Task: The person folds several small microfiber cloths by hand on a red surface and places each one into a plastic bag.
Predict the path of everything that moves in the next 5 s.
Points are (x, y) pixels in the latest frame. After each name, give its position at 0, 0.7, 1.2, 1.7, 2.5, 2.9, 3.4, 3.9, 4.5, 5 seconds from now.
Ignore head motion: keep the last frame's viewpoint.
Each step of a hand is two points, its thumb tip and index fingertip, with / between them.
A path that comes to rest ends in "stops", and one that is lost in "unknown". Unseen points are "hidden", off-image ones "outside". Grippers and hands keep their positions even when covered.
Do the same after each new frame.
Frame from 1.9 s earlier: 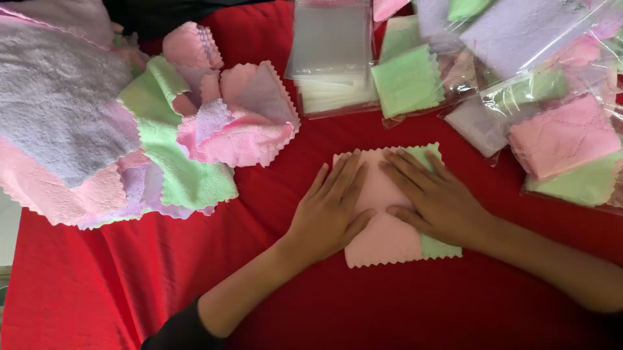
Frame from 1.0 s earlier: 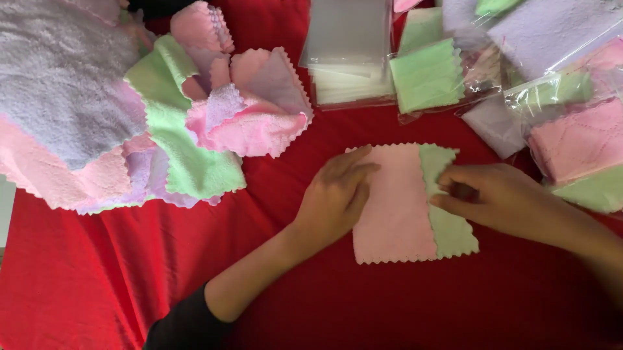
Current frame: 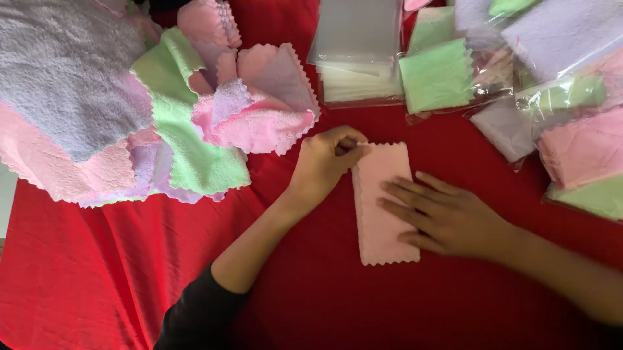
pink and green microfiber cloth: (386, 203) (384, 206) (387, 205) (391, 220) (397, 200) (394, 202) (395, 202) (385, 203) (390, 201) (392, 204)
clear plastic bag: hidden hidden hidden hidden hidden hidden (355, 34) (363, 162) (364, 165) (385, 205)
left hand: (362, 148)/(365, 141) (389, 192)/(416, 171) (397, 222)/(401, 146) (353, 242)/(385, 226) (402, 203)/(406, 188) (409, 222)/(420, 180) (414, 230)/(406, 168) (305, 121)/(364, 134) (357, 150)/(366, 131) (390, 192)/(374, 146)
right hand: (395, 236)/(382, 204) (411, 279)/(381, 254) (422, 252)/(393, 239) (426, 236)/(411, 227) (421, 192)/(424, 185) (404, 128)/(408, 104) (383, 79)/(381, 86) (384, 200)/(376, 194) (401, 188)/(391, 165) (401, 201)/(390, 172)

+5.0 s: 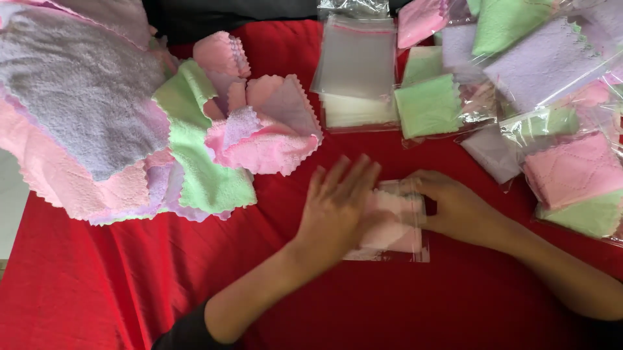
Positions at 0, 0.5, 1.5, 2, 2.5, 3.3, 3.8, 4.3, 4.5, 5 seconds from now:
pink and green microfiber cloth: (392, 222) (409, 204) (414, 186) (395, 206) (376, 227) (394, 176) (389, 181) (389, 201) (403, 254) (390, 206)
clear plastic bag: (386, 222) (374, 234) (370, 221) (370, 221) (363, 233) (375, 156) (397, 179) (407, 199) (415, 240) (394, 190)
left hand: (390, 209)/(375, 167) (362, 208)/(366, 215) (372, 203)/(382, 182) (377, 210)/(384, 185) (377, 222)/(386, 195) (391, 203)/(394, 189) (416, 228)/(408, 195) (333, 161)/(352, 140) (392, 234)/(397, 203) (376, 197)/(350, 152)
right hand: (401, 219)/(390, 191) (419, 203)/(425, 189) (426, 197)/(440, 156) (407, 213)/(407, 173) (394, 229)/(391, 225) (411, 203)/(410, 187) (407, 210)/(405, 201) (423, 208)/(407, 199) (415, 249)/(438, 262) (418, 192)/(409, 156)

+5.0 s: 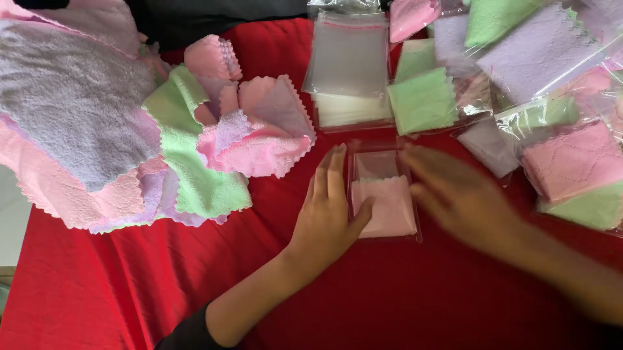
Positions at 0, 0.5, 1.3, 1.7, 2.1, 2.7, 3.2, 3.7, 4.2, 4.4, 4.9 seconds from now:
pink and green microfiber cloth: (384, 207) (384, 205) (433, 144) (426, 102) (418, 55) stops
clear plastic bag: (384, 192) (380, 188) (439, 126) (432, 89) (424, 46) stops
pink and lilac microfiber cloth: (256, 125) (256, 125) (256, 125) (256, 125) (256, 125) (260, 129) (194, 145) (388, 238) (382, 253) (391, 257) (386, 237)
left hand: (371, 197)/(342, 153) (387, 220)/(375, 170) (394, 225)/(368, 164) (385, 219)/(370, 173) (356, 189)/(358, 169) (244, 123)/(249, 131) (136, 137)/(146, 133) (417, 341)/(406, 311) (321, 261)/(309, 248) (318, 234)/(308, 234) (302, 192)/(295, 202)
right hand: (413, 191)/(403, 155) (381, 212)/(376, 168) (478, 131)/(475, 113) (572, 39)/(555, 42) (396, 228)/(381, 192) (396, 229)/(379, 196) (397, 226)/(379, 192) (428, 175)/(410, 160) (443, 230)/(445, 228) (506, 261)/(478, 262) (457, 180)/(459, 176)

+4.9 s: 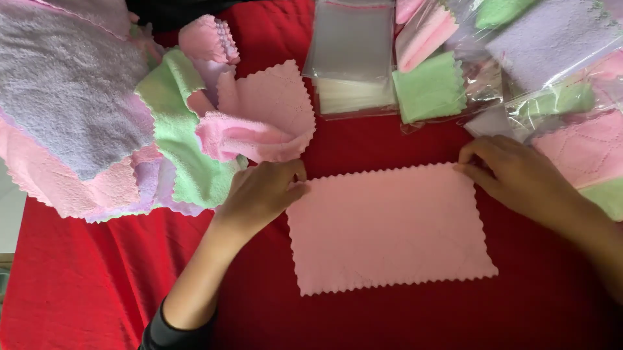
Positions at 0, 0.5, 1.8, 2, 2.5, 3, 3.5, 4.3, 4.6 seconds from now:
pink and lilac microfiber cloth: (389, 229) (387, 224) (427, 224) (423, 219) (421, 222) (422, 224) (419, 224) (395, 223) (398, 224)
left hand: (303, 183)/(296, 192) (396, 230)/(388, 186) (420, 203)/(415, 197) (468, 255)/(449, 211) (398, 217)/(376, 166) (403, 223)/(373, 164) (377, 185)/(377, 189) (382, 168)/(365, 169) (384, 192)/(354, 196)
right hand: (463, 170)/(465, 166) (399, 221)/(385, 182) (447, 181)/(433, 147) (451, 175)/(436, 144) (419, 210)/(413, 167) (459, 201)/(491, 216) (421, 213)/(439, 223) (395, 296)/(379, 279) (420, 220)/(435, 230)

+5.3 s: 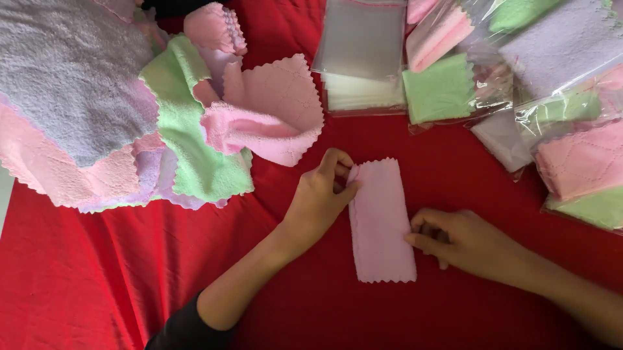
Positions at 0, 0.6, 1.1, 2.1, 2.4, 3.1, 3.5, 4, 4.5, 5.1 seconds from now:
pink and lilac microfiber cloth: (382, 222) (378, 219) (381, 216) (390, 213) (392, 209) (390, 204) (394, 207) (391, 206) (377, 208) (383, 205)
clear plastic bag: hidden hidden hidden hidden hidden hidden hidden (359, 40) (347, 161) (343, 166)
left hand: (357, 185)/(350, 171) (374, 203)/(396, 186) (380, 221)/(374, 154) (366, 284)/(388, 232) (375, 205)/(371, 211) (385, 217)/(399, 207) (389, 222)/(400, 181) (386, 223)/(394, 185) (279, 128)/(336, 132) (331, 153)/(338, 131)
right hand: (408, 241)/(412, 246) (386, 267)/(364, 251) (395, 311)/(360, 301) (415, 218)/(399, 220) (412, 198)/(407, 174) (409, 191)/(418, 160) (408, 186)/(409, 165) (380, 73)/(374, 69) (377, 201)/(364, 184) (419, 169)/(403, 144)

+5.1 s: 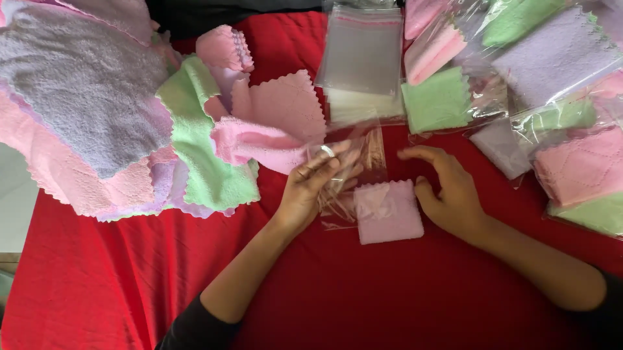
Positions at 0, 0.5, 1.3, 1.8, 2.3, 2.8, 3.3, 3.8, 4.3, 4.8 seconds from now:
pink and lilac microfiber cloth: (388, 212) (398, 223) (486, 137) (440, 185) (428, 206) (412, 218) (386, 250) (384, 229) (389, 180) (383, 206)
clear plastic bag: (349, 175) (373, 193) (394, 223) (388, 231) (381, 238) (379, 242) (379, 252) (386, 223) (396, 177) (402, 201)
left hand: (337, 162)/(343, 141) (362, 191)/(371, 160) (386, 226)/(398, 196) (383, 220)/(392, 175) (388, 223)/(394, 172) (386, 221)/(389, 173) (391, 230)/(397, 184) (348, 172)/(380, 176) (379, 205)/(373, 192) (367, 192)/(367, 166)
right hand: (423, 177)/(407, 153) (398, 221)/(390, 197) (490, 155)/(493, 104) (450, 194)/(448, 161) (419, 208)/(418, 180) (415, 222)/(404, 187) (396, 240)/(380, 223) (406, 219)/(393, 206) (406, 186)/(405, 179) (406, 205)/(393, 182)

